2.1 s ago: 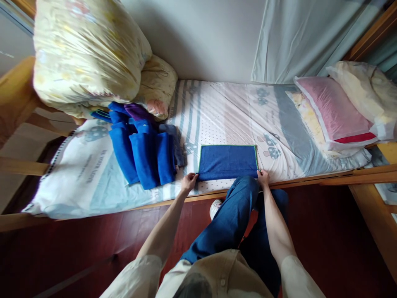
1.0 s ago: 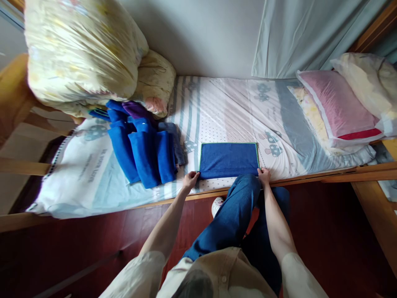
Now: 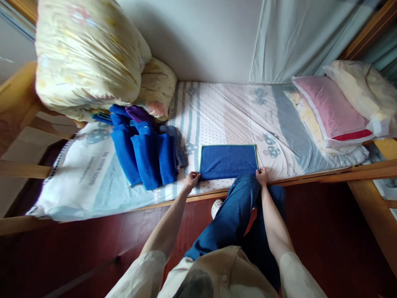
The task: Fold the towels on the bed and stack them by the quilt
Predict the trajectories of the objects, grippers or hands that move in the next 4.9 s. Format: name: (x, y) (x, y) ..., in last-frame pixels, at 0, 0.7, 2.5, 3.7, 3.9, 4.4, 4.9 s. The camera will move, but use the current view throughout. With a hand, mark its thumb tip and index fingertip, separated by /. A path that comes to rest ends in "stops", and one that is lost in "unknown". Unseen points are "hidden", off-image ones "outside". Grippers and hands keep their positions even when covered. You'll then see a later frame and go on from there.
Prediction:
left hand: (199, 173)/(197, 174) (203, 181)/(207, 171) (197, 175)/(196, 177) (197, 177)/(197, 179) (198, 179)/(196, 176) (201, 181)/(202, 175) (197, 182)/(202, 175)
right hand: (257, 169)/(258, 168) (252, 176)/(248, 170) unknown

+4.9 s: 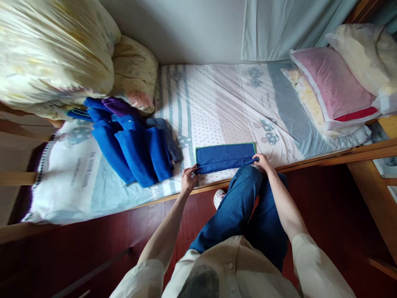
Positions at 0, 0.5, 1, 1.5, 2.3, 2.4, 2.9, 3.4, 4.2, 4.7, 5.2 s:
left hand: (195, 175)/(200, 168) (194, 168)/(195, 166) (194, 165)/(193, 165) (193, 164)/(193, 162) (195, 165)/(193, 163) (197, 166)/(194, 162) (200, 172)/(204, 160) (198, 167)/(203, 161) unknown

